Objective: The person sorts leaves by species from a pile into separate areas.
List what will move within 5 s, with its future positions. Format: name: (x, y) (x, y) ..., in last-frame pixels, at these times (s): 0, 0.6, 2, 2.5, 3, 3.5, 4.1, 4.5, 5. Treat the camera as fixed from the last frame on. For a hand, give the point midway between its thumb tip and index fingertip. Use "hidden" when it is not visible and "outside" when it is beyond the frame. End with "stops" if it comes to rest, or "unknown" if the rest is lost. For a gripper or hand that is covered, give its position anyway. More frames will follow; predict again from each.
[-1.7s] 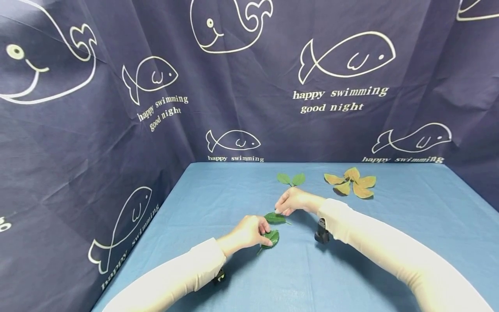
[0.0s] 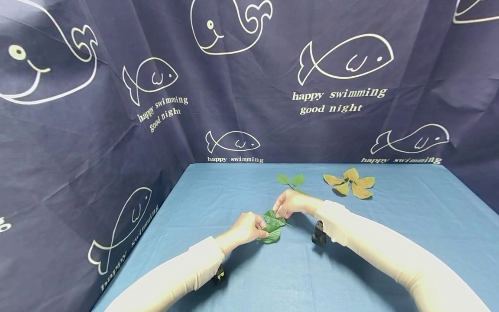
green leaf: (274, 219) (277, 207) (278, 179) (272, 179) (272, 180) (269, 185) (270, 186) (273, 184) (277, 184)
green leaf: (271, 235) (270, 231) (269, 223) (270, 219) (270, 212) (275, 206) (281, 206) (283, 202) (283, 199)
left hand: (272, 235) (273, 231) (269, 222) (271, 216) (273, 207) (278, 200) (287, 200) stops
right hand: (281, 215) (285, 205) (284, 175) (277, 176) (277, 176) (275, 179) (275, 181) (277, 178) (282, 176)

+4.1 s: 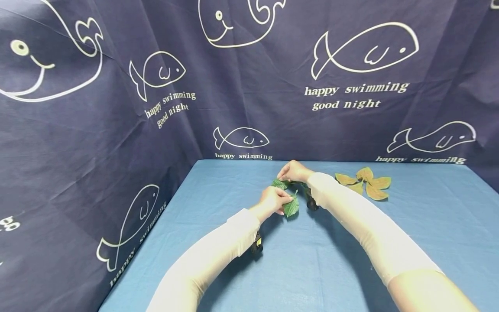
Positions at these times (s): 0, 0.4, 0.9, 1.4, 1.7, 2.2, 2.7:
green leaf: (291, 206) (293, 202) (292, 199) (293, 198) (292, 197) (294, 196) hidden
right hand: (284, 180) (287, 177) (292, 174) (298, 172) (303, 170) (325, 165) unknown

